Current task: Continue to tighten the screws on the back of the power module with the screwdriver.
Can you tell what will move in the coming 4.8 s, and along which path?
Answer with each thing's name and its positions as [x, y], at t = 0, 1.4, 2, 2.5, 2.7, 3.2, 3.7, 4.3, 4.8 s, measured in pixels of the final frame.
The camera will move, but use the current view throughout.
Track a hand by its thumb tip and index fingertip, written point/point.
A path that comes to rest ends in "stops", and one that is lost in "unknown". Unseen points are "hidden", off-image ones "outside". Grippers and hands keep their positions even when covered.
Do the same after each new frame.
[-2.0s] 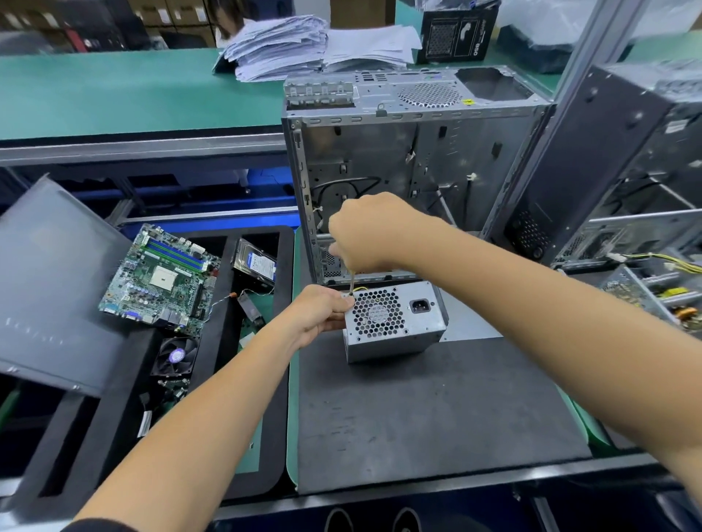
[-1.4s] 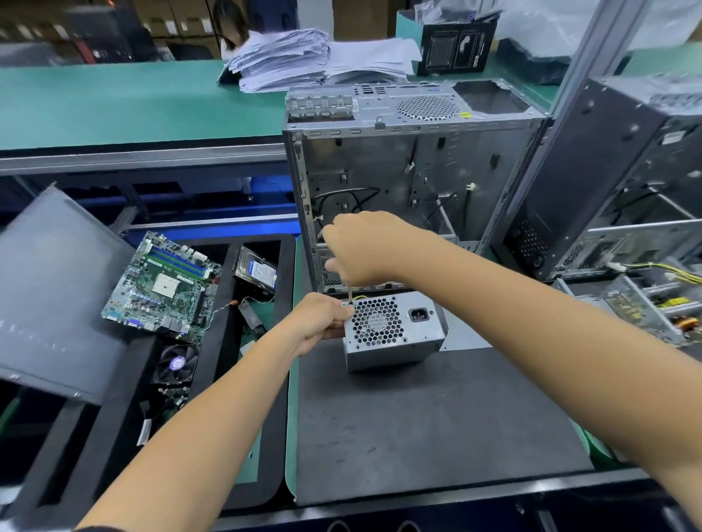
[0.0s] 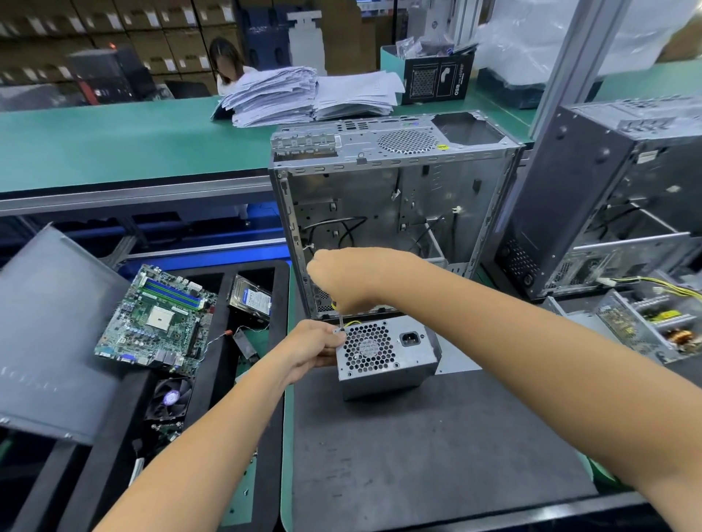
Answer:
right hand: [336, 288]/[332, 282] [314, 270]/[334, 274] [316, 269]/[340, 270] [316, 268]/[346, 268] [333, 277]/[339, 268] [320, 274]/[344, 269] [323, 275]/[337, 270] [318, 272]/[338, 266] [319, 268]/[344, 269]

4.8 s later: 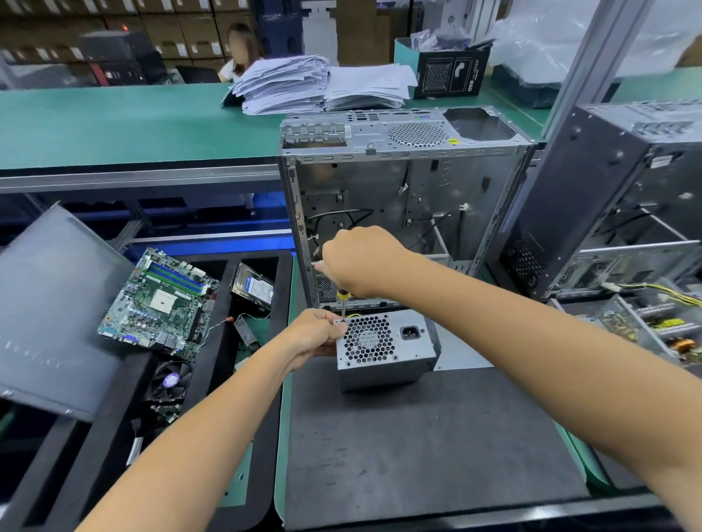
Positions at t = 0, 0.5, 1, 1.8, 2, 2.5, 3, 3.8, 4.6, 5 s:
yellow and black screwdriver: [342, 294] [341, 296] [341, 293] [332, 288] [320, 291] [229, 325] [221, 394] hidden [224, 366] [228, 370]
left hand: [344, 328]/[342, 328] [343, 328]/[340, 327] [345, 331]/[345, 332] [342, 329]/[343, 330] [337, 326]/[344, 328] [228, 347]/[233, 347] [220, 416]/[218, 421] [244, 425]/[245, 427] [237, 415]/[236, 408] [241, 428]/[237, 423]
right hand: [323, 258]/[348, 260] [330, 261]/[337, 263] [316, 256]/[343, 257] [309, 282]/[342, 267] [298, 286]/[321, 273] [213, 298]/[218, 284] [210, 373]/[214, 368] [234, 382]/[228, 374] [226, 377]/[228, 367] [228, 379]/[232, 370]

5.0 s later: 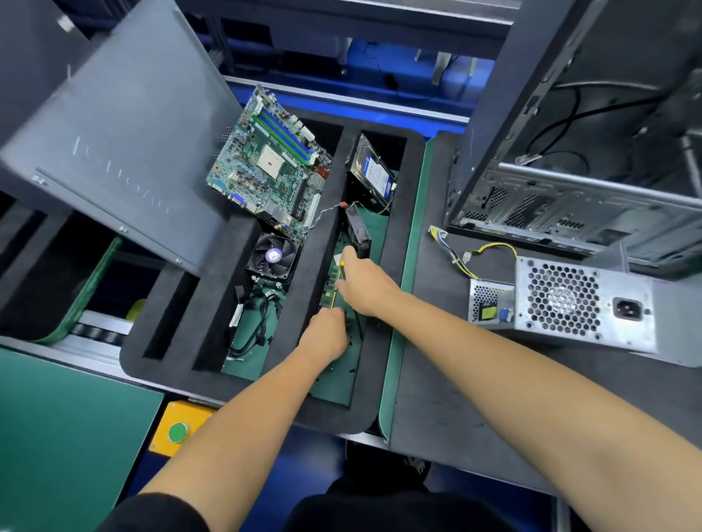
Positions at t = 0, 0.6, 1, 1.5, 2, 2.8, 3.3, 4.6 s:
yellow and black screwdriver: [343, 268] [337, 276] [341, 268] [385, 126] outside outside outside outside
left hand: [340, 327]/[335, 320] [342, 324]/[343, 322] [348, 311]/[346, 303] [389, 214]/[395, 212] [612, 245]/[594, 252] [623, 256]/[619, 265] [626, 259]/[624, 265] [617, 285]/[614, 281]
right hand: [341, 277]/[348, 269] [339, 285]/[343, 276] [340, 277]/[346, 270] [387, 147]/[393, 119] outside outside outside [690, 208]/outside

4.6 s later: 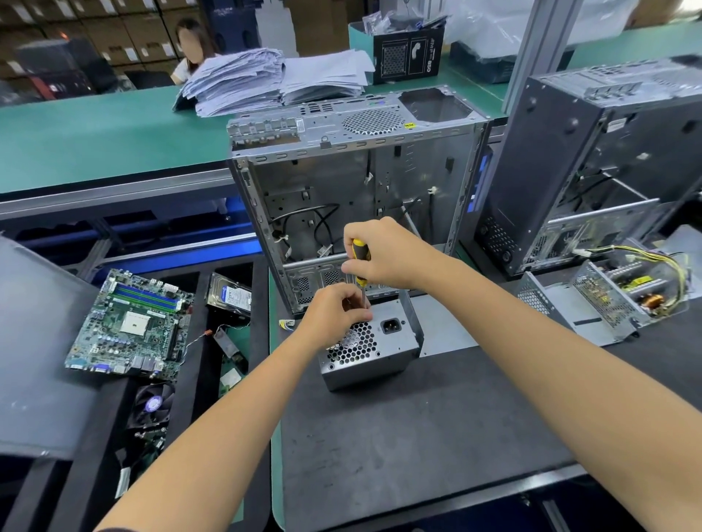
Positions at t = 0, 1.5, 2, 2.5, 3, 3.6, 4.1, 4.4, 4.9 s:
yellow and black screwdriver: [361, 274] [369, 283] [359, 285] [358, 277] [364, 264] [358, 246] [198, 334] [184, 381] [215, 405]
left hand: [373, 312]/[366, 311] [357, 312]/[367, 308] [356, 311]/[365, 312] [356, 311]/[365, 309] [362, 309]/[365, 306] [358, 289]/[357, 298] [220, 353]/[207, 371] [211, 402]/[198, 420] [231, 443]/[229, 440]
right hand: [342, 262]/[353, 256] [348, 248]/[369, 251] [341, 256]/[354, 254] [338, 266]/[356, 255] [349, 238]/[359, 234] [343, 224]/[363, 225] [177, 324]/[197, 325] [168, 372]/[187, 369] [200, 401]/[215, 390]

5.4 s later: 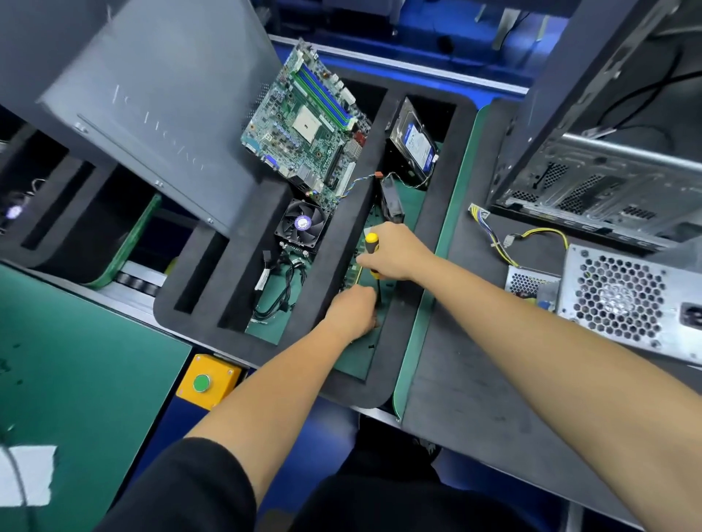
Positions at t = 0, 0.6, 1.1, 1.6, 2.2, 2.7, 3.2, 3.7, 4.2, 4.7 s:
yellow and black screwdriver: [375, 269] [381, 269] [450, 188] outside outside outside outside outside outside outside
small black screw: hidden hidden hidden hidden hidden hidden [682, 286] [669, 276] [697, 285] [681, 279]
left hand: [369, 309]/[362, 306] [371, 299]/[367, 295] [428, 225]/[423, 227] [655, 251]/[633, 246] outside/[701, 276] outside/[700, 285] [670, 276]/[691, 279] [647, 275]/[661, 275] [669, 290]/outside [661, 295]/[684, 279]
right hand: [362, 256]/[377, 255] [366, 255]/[383, 254] [431, 155]/[462, 154] outside outside outside outside outside outside outside

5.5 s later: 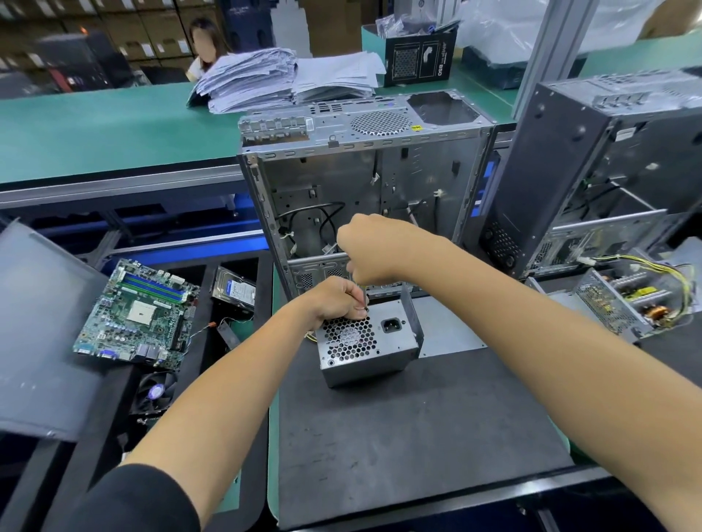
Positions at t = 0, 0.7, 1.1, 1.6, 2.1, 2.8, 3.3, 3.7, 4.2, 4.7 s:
left hand: [359, 318]/[363, 307] [360, 315]/[362, 307] [362, 315]/[366, 306] [359, 314]/[357, 315] [357, 315]/[355, 308] [356, 313]/[348, 304] [357, 314]/[347, 303] [360, 313]/[356, 307] [359, 315]/[359, 308] [361, 312]/[363, 313]
right hand: [353, 259]/[359, 253] [361, 252]/[362, 248] [356, 251]/[363, 247] [355, 256]/[356, 249] [356, 253]/[363, 248] [362, 261]/[359, 250] [358, 240]/[365, 247] [365, 247]/[366, 246] [358, 251]/[366, 243] [356, 238]/[366, 243]

